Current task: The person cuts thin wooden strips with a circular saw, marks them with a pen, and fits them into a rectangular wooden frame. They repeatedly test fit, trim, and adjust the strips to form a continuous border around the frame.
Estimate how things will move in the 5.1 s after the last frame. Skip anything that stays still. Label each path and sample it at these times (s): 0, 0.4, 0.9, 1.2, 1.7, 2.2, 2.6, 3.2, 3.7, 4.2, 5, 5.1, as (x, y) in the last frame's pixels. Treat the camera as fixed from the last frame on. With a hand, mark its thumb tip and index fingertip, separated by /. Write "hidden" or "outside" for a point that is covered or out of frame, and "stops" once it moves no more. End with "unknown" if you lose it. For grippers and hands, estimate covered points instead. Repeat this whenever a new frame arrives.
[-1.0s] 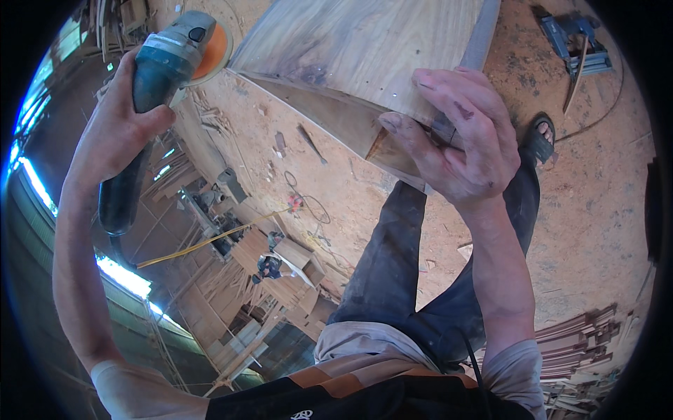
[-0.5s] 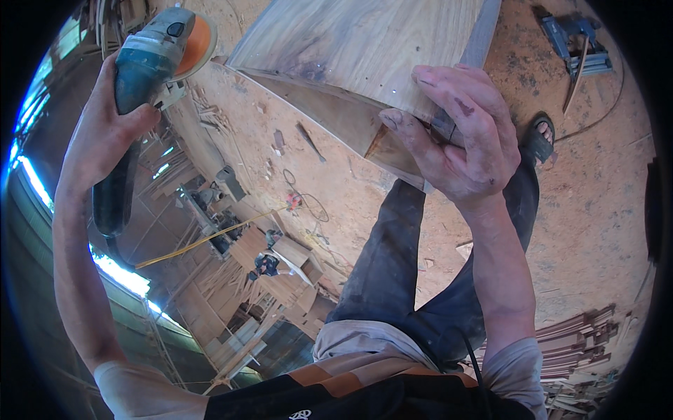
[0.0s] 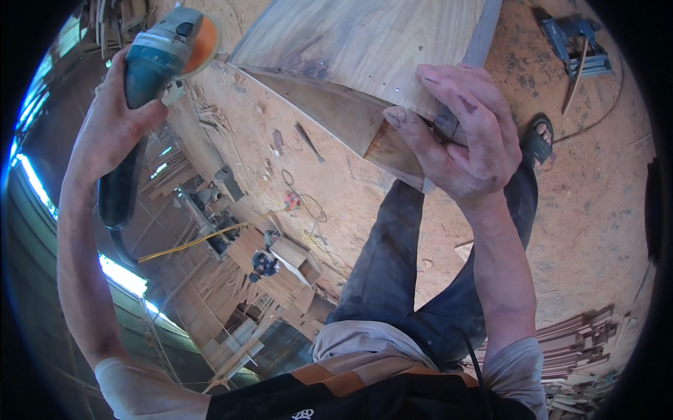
teal angle grinder with orange sanding disc: (144, 90) (154, 95) (155, 95) (148, 93) (188, 257) (234, 254) (318, 203) (347, 187) stops
thin wooden strip: (576, 78) (576, 78) (576, 78) (576, 78) (576, 78) (576, 78) (576, 78) (576, 78) (576, 78) (576, 78) (462, 108) (353, 85)
left hand: (157, 106)/(142, 45) (162, 112)/(147, 48) (164, 114)/(148, 51) (159, 112)/(141, 49) (184, 259)/(196, 239) (282, 247)/(298, 230) (349, 193)/(355, 193) (367, 186)/(366, 193) (398, 275)/(395, 272) (567, 113)/(554, 105) (531, 71)/(523, 67) (299, 51)/(304, 50)
right hand: (390, 108)/(425, 85) (388, 115)/(427, 78) (392, 106)/(425, 83) (393, 105)/(428, 89) (413, 99)/(438, 75) (344, 268)/(341, 255) (440, 247)/(450, 236) (441, 270)/(455, 263) (509, 290)/(517, 273) (588, 273)/(598, 262) (596, 246)/(607, 194) (474, 142)/(457, 89)

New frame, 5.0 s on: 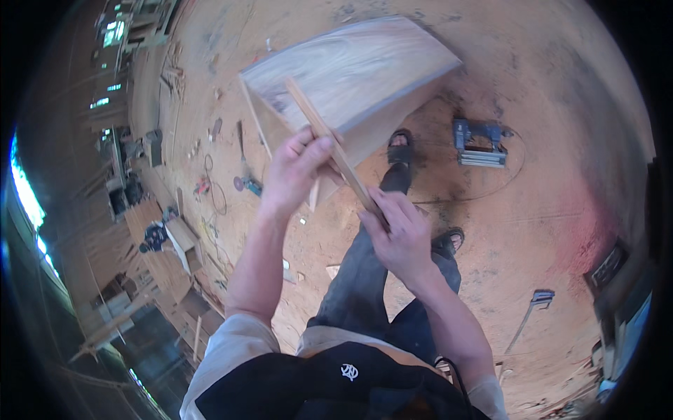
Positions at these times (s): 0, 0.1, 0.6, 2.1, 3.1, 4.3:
thin wooden strip: (334, 150) (291, 121) (278, 118) (271, 112) (279, 116) (304, 121)
left hand: (339, 140)/(348, 138) (277, 103)/(279, 99) (239, 81)/(245, 70) (247, 76)/(244, 72) (291, 121)/(282, 120) (298, 124)/(281, 119)
right hand: (374, 217)/(381, 194) (318, 158)/(321, 140) (293, 123)/(298, 115) (271, 107)/(268, 99) (303, 140)/(300, 126) unknown

